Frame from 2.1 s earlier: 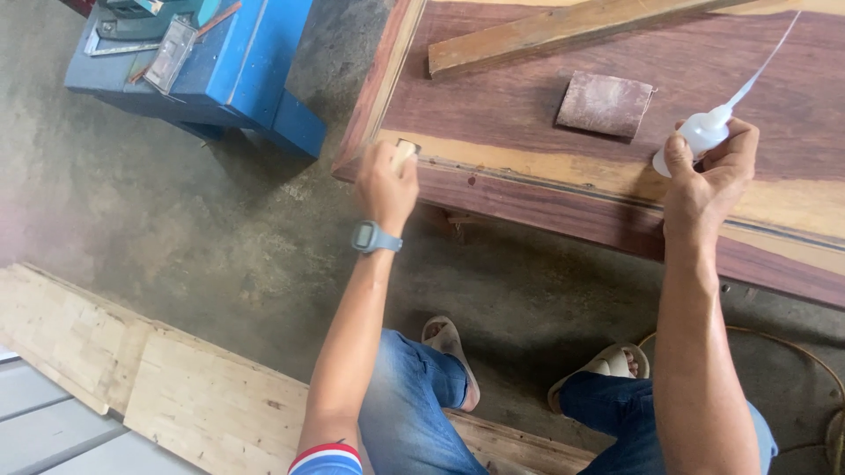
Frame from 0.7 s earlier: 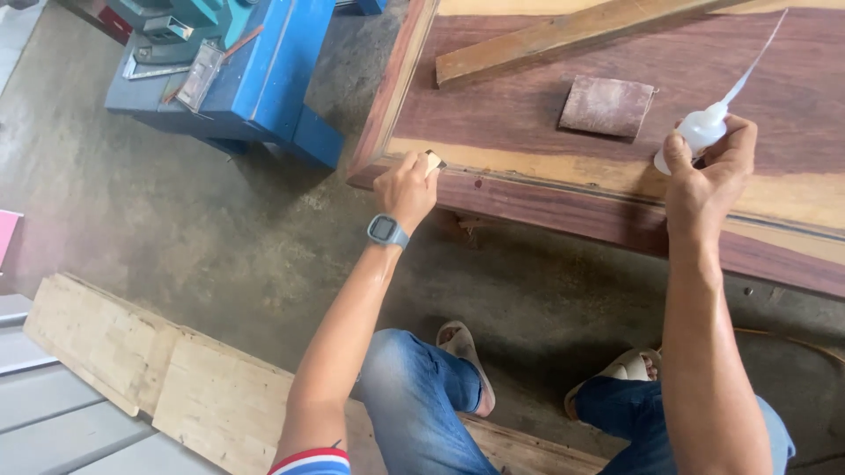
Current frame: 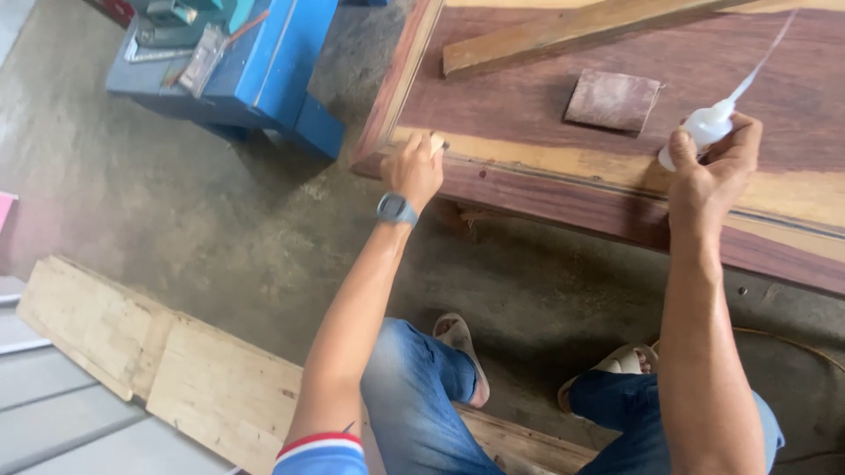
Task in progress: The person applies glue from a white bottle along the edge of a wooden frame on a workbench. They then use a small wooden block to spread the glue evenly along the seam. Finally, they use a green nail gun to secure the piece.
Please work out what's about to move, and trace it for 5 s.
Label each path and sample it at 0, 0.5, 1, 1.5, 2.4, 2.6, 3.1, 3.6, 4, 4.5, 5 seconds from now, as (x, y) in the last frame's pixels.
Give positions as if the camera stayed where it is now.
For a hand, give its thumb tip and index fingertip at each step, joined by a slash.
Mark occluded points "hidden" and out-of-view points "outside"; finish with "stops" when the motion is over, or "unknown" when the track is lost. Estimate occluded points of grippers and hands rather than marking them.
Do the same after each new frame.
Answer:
small wooden sanding block: (437, 144) (437, 160) (437, 143) (437, 158) (436, 168) (435, 146) (434, 162) (435, 147) (434, 146) (413, 165) (404, 171)
left hand: (437, 156)/(428, 148) (440, 161)/(431, 160) (436, 150)/(432, 150) (438, 164)/(426, 161) (432, 167)/(427, 172) (435, 153)/(426, 150) (437, 166)/(426, 161) (438, 153)/(427, 154) (440, 154)/(426, 155) (417, 158)/(419, 178) (406, 150)/(417, 161)

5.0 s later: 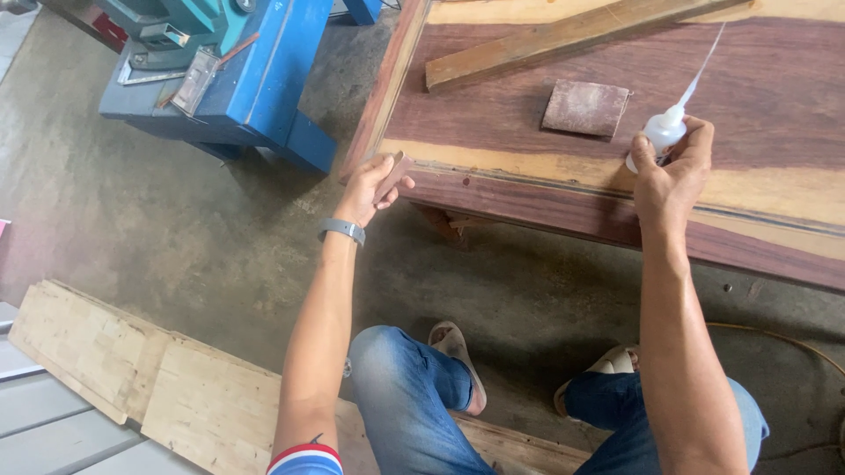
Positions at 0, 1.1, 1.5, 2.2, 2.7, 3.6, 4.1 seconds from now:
white glue bottle: (661, 133) (657, 134) (660, 135) (656, 132) (655, 131) (735, 129) (760, 128)
small wooden sanding block: (392, 177) (421, 165) (423, 155) (393, 170) (410, 150) (415, 156) (361, 214)
left hand: (393, 157)/(405, 167) (422, 164)/(421, 157) (424, 163)/(420, 153) (397, 169)/(399, 162) (413, 156)/(408, 152) (413, 164)/(406, 159) (360, 214)/(361, 214)
right hand: (641, 136)/(668, 129) (641, 136)/(668, 127) (642, 139)/(669, 127) (643, 138)/(667, 126) (642, 138)/(666, 127) (711, 124)/(742, 116) (740, 141)/(733, 149)

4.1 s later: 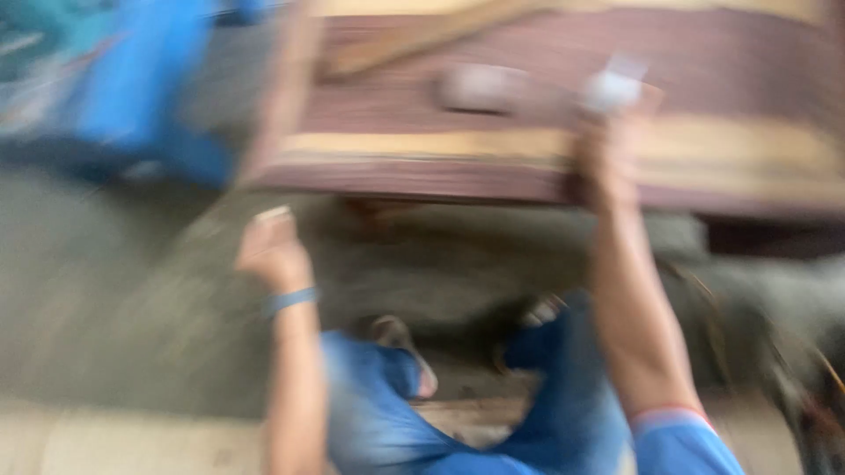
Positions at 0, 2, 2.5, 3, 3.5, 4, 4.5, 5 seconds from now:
white glue bottle: (610, 91) (587, 104) stops
small wooden sanding block: (273, 216) (287, 208) (252, 209) (287, 191) (318, 147) (319, 135) (320, 144) (324, 140)
teal electric blower: hidden hidden (514, 324) (384, 300) (407, 313) stops
left hand: (272, 216)/(274, 217) (290, 214)/(274, 201) (261, 210)/(237, 205) (289, 192)/(280, 178) (310, 150)/(317, 136) (318, 140)/(318, 132) (318, 151)/(318, 136) (310, 147)/(322, 138)

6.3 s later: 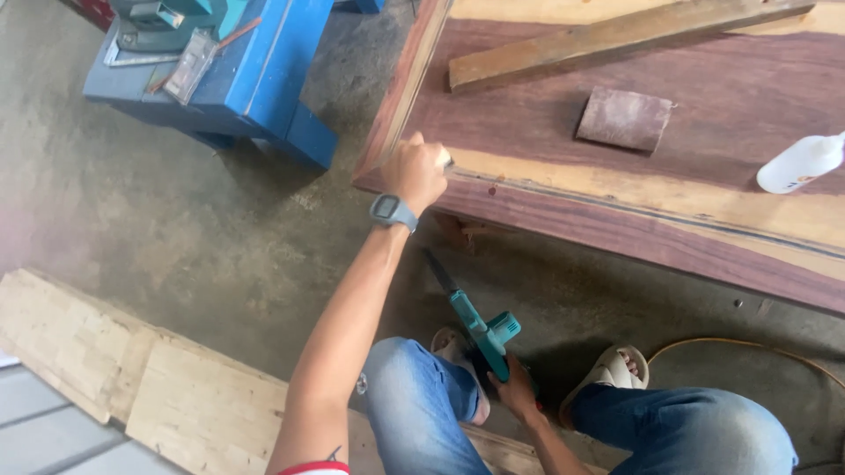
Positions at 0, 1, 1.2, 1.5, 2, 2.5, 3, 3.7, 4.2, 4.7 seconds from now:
small wooden sanding block: (442, 158) (446, 154) (447, 158) (441, 162) (439, 162) (445, 152) (377, 194) (435, 162) (436, 172) (438, 156)
left hand: (436, 167)/(440, 162) (437, 163)/(440, 161) (432, 164)/(438, 166) (431, 170)/(433, 166) (427, 169)/(432, 160) (438, 166)/(437, 153) (381, 195)/(366, 188) (428, 166)/(429, 174) (430, 177)/(435, 172) (437, 163)/(437, 158)
right hand: (487, 372)/(496, 353) (486, 371)/(495, 356) (486, 371)/(495, 356) (486, 371)/(496, 355) (485, 371)/(496, 358) (484, 372)/(496, 355) (602, 330)/(632, 309) (753, 175)/(837, 159) (760, 181)/(828, 159) (760, 180)/(840, 155)

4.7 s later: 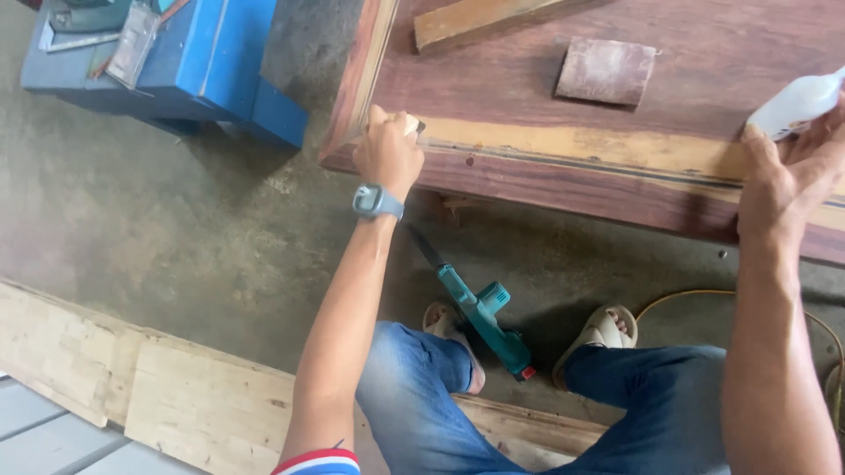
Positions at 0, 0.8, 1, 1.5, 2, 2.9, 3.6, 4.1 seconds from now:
white glue bottle: (795, 108) (801, 106) (799, 107) (804, 105) (553, 130) (514, 134) (510, 138) (505, 137)
small wooden sanding block: (412, 127) (424, 130) (420, 129) (331, 170) (374, 154) stops
left hand: (411, 135)/(411, 129) (413, 143)/(417, 137) (415, 137)/(411, 131) (340, 172)/(319, 166) (382, 158)/(360, 144) stops
right hand: (754, 128)/(840, 94) (756, 136)/outside (751, 136)/outside (761, 112)/(819, 91) (545, 137)/(560, 117) (505, 134)/(519, 125) (500, 139)/(517, 130) (496, 137)/(516, 135)

